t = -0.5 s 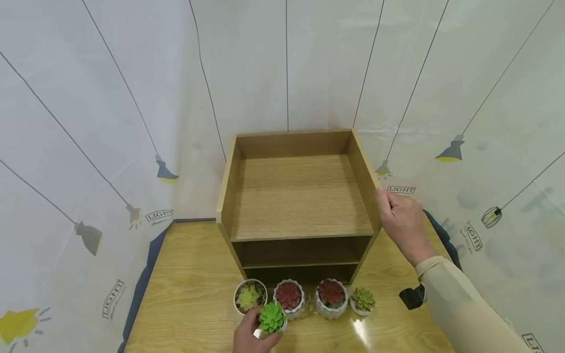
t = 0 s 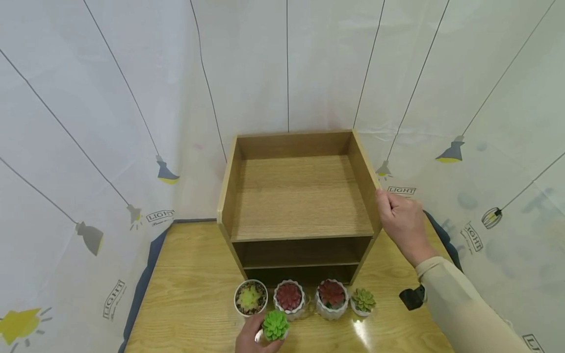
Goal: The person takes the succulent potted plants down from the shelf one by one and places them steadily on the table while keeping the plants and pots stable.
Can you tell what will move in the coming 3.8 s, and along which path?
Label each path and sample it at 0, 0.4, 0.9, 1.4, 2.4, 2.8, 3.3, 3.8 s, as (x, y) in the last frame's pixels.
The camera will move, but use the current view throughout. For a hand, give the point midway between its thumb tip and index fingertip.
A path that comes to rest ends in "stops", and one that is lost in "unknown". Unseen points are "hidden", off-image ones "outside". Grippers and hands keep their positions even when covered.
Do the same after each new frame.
left hand: (279, 319) (278, 320) (277, 325) (276, 323) (271, 320) (271, 319) (271, 320) (261, 320)

